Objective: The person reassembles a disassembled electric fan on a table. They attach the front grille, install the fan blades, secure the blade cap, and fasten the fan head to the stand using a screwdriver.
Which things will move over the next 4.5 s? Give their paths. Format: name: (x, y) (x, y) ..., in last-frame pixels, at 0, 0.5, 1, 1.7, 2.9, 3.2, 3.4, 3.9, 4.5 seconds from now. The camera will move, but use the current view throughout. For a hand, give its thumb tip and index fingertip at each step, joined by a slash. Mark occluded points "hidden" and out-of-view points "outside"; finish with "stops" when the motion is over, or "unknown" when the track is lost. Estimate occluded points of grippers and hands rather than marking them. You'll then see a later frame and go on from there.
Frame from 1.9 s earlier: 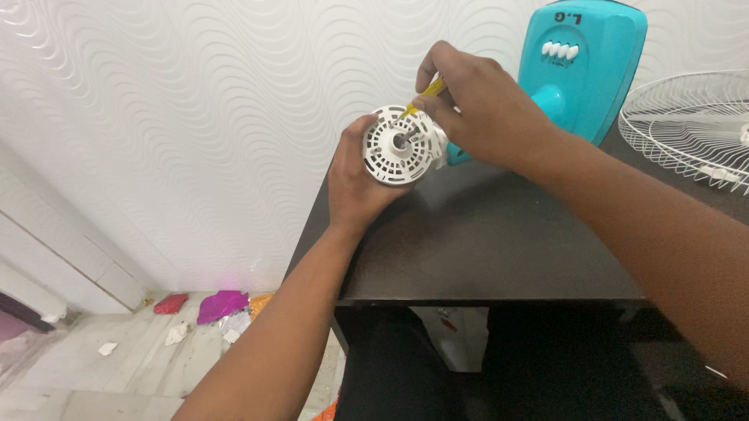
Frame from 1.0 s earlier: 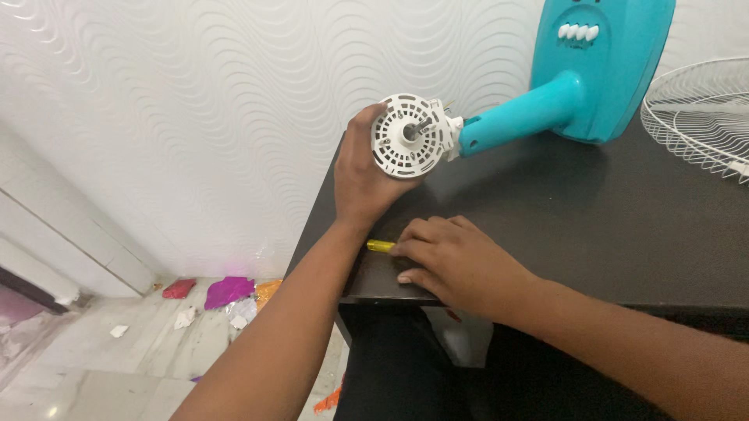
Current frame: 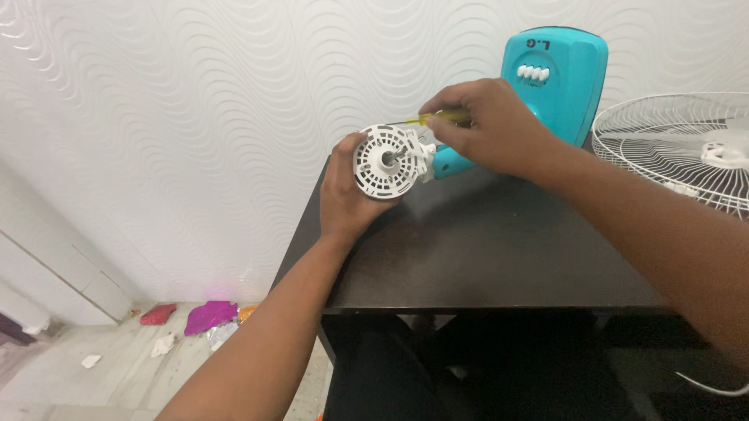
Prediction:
yellow screwdriver: (435, 118) (419, 134) (422, 131) (419, 134) (415, 131) (414, 135) (427, 133) (413, 132) (422, 121)
teal fan stand with white motor: (480, 143) (504, 136) (500, 140) (501, 141) (506, 134) stops
right hand: (432, 124)/(425, 112) (416, 136)/(417, 129) (420, 132)/(420, 125) (418, 134)/(425, 126) (413, 140)/(418, 125) (411, 138)/(436, 148) (416, 140)/(431, 126) (412, 127)/(449, 134) (414, 129)/(425, 105)

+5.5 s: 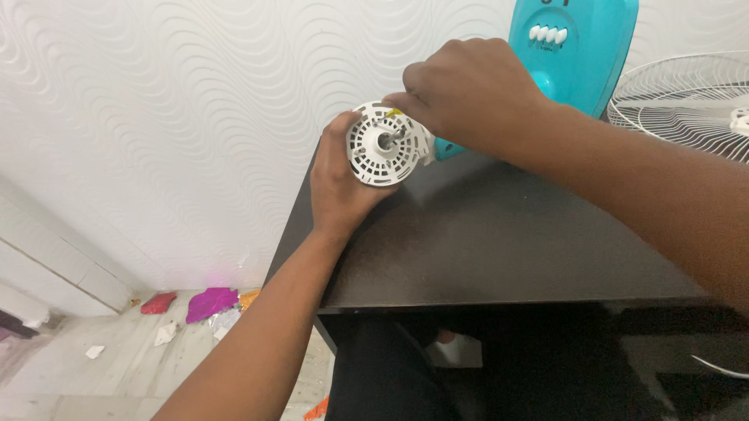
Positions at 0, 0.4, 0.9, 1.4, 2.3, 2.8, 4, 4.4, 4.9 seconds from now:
yellow screwdriver: (398, 110) (395, 112) (411, 105) (404, 106) (394, 112) (398, 106) (514, 76) (499, 117) (486, 155)
teal fan stand with white motor: (510, 108) (509, 109) (509, 108) (508, 108) (509, 109) (506, 111) (489, 130) (490, 125) (482, 121)
right hand: (403, 107)/(444, 105) (397, 109)/(429, 95) (406, 117)/(426, 100) (408, 114)/(410, 90) (397, 107)/(426, 99) (399, 114)/(424, 102) (510, 69)/(505, 77) (515, 93)/(508, 127) (513, 102)/(496, 113)

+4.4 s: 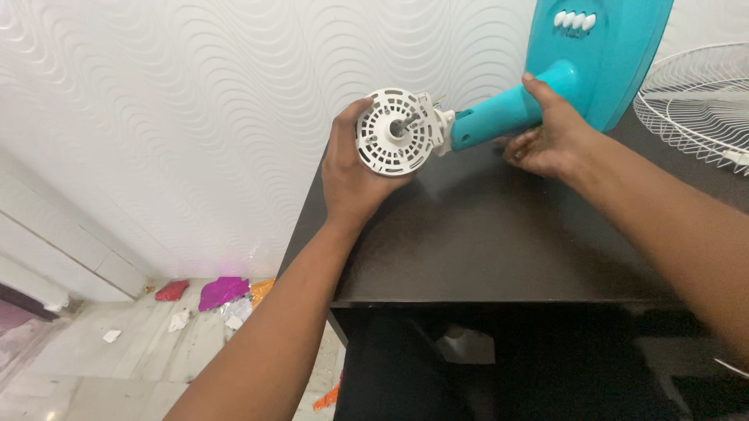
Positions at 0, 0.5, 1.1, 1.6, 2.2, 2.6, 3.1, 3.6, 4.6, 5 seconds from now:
yellow screwdriver: (513, 106) (498, 146) (494, 146) (493, 147) (502, 139) (502, 140) (502, 141) (489, 148) (461, 132) (468, 134)
teal fan stand with white motor: (503, 115) (496, 110) (491, 107) (490, 106) (492, 102) (491, 102) (492, 102) (486, 102) (492, 95) (492, 95)
left hand: (418, 161)/(368, 98) (414, 164)/(357, 100) (399, 141)/(324, 93) (402, 146)/(318, 92) (404, 148)/(321, 96) (403, 146)/(320, 99) (403, 145)/(319, 98) (405, 116)/(386, 64) (452, 115)/(419, 102) (451, 115)/(426, 97)
right hand: (530, 82)/(521, 118) (528, 91)/(509, 103) (516, 89)/(498, 101) (512, 89)/(499, 105) (506, 92)/(497, 106) (502, 96)/(496, 108) (505, 96)/(497, 109) (501, 97)/(495, 108) (464, 140)/(462, 133) (463, 135)/(463, 125)

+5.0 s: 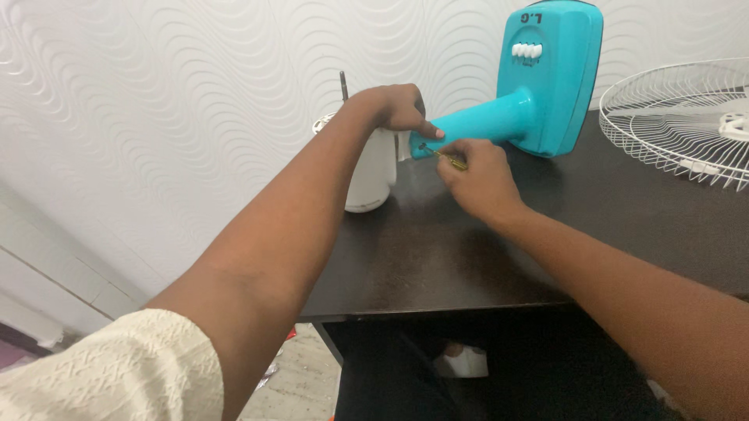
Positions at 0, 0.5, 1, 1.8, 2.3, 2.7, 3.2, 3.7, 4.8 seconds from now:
yellow screwdriver: (451, 160) (451, 163) (450, 161) (446, 169) (546, 173) (705, 144) (617, 91) (604, 101) hidden
teal fan stand with white motor: (472, 124) (472, 125) (474, 127) (472, 127) (489, 122) (486, 118) (488, 121) (492, 120) (500, 113)
left hand: (435, 143)/(412, 126) (439, 143)/(415, 119) (441, 144)/(415, 117) (440, 145)/(414, 120) (438, 140)/(429, 121) (393, 127)/(292, 93) (408, 160)/(338, 130) (407, 154)/(343, 124) (457, 194)/(459, 174)
right hand: (445, 161)/(446, 152) (442, 163)/(443, 154) (437, 159)/(442, 172) (442, 156)/(434, 174) (542, 181)/(545, 185) (656, 154)/(668, 151) (591, 108)/(636, 85) (578, 114)/(613, 111) outside

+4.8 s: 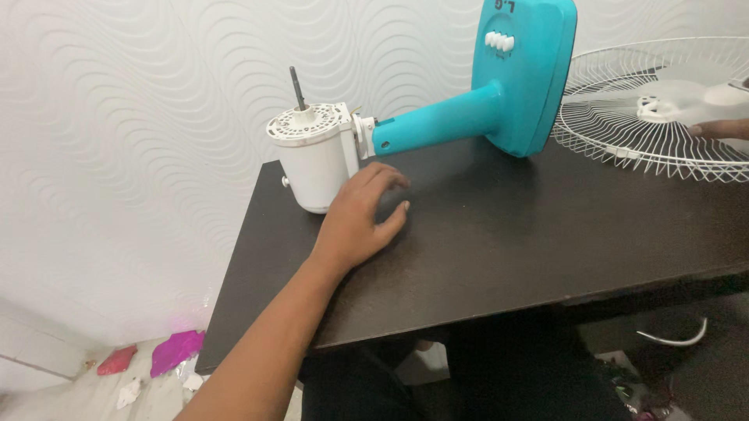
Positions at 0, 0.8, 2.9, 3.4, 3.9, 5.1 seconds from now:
yellow screwdriver: hidden (648, 121) hidden hidden (577, 177) (689, 54)
translucent three-blade propeller: (691, 94) (691, 94) hidden (498, 188) (448, 209) (446, 194)
round white blade cap: hidden hidden (718, 98) (718, 98) (718, 98) (655, 63)
small white wing bolt: (621, 152) (618, 150) (547, 177) stops
left hand: (401, 209)/(400, 187) (398, 220)/(400, 205) (427, 80)/(473, 105) (425, 188)/(447, 180) (427, 234)/(403, 182) (481, 213)/(478, 185)
right hand: (675, 112)/(683, 121) (625, 156)/(639, 151) (732, 125)/(738, 80) (665, 201)/(635, 154) (558, 223)/(542, 164) (639, 83)/(663, 74)

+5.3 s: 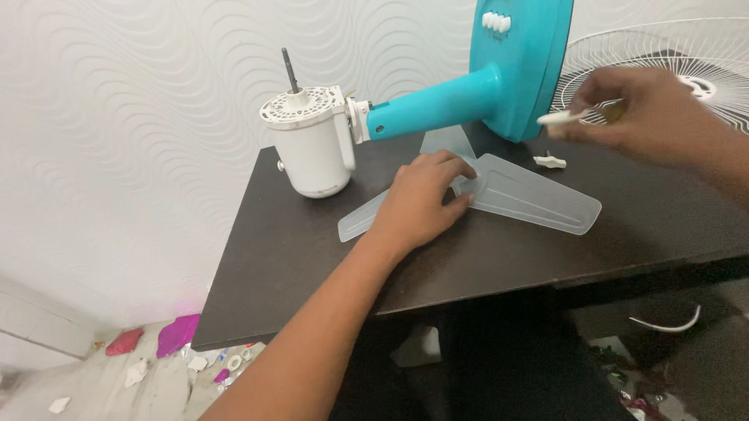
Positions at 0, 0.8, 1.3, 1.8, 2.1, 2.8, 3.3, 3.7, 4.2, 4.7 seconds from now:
yellow screwdriver: (609, 112) (639, 113) (740, 66) (696, 43) (629, 160) (698, 152) (637, 126) (570, 98) (452, 48) (490, 83)
white wire fan grille: (685, 82) (685, 82) (685, 82) (685, 82) (685, 82) (674, 93) (522, 52) (338, 3) (281, 70) (296, 67)
round white blade cap: (562, 118) (515, 161) stops
white plastic ring nut: (665, 95) (665, 95) (665, 95) (656, 64) (594, 166) (584, 185) stops
left hand: (467, 199)/(472, 177) (519, 177)/(517, 156) (622, 158)/(619, 138) (550, 154)/(545, 134) (520, 157)/(516, 142) (501, 167)/(512, 145) (453, 106)/(448, 82) (53, 11)/outside (96, 88)/(169, 84) (119, 78)/(194, 78)
right hand: (566, 134)/(586, 113) (592, 115)/(603, 112) (696, 95)/(701, 79) (639, 83)/(655, 58) (605, 191)/(609, 164) (666, 173)/(687, 157) (620, 65)/(627, 52) (487, 54)/(488, 38) (399, 89)/(404, 52) (443, 9)/outside

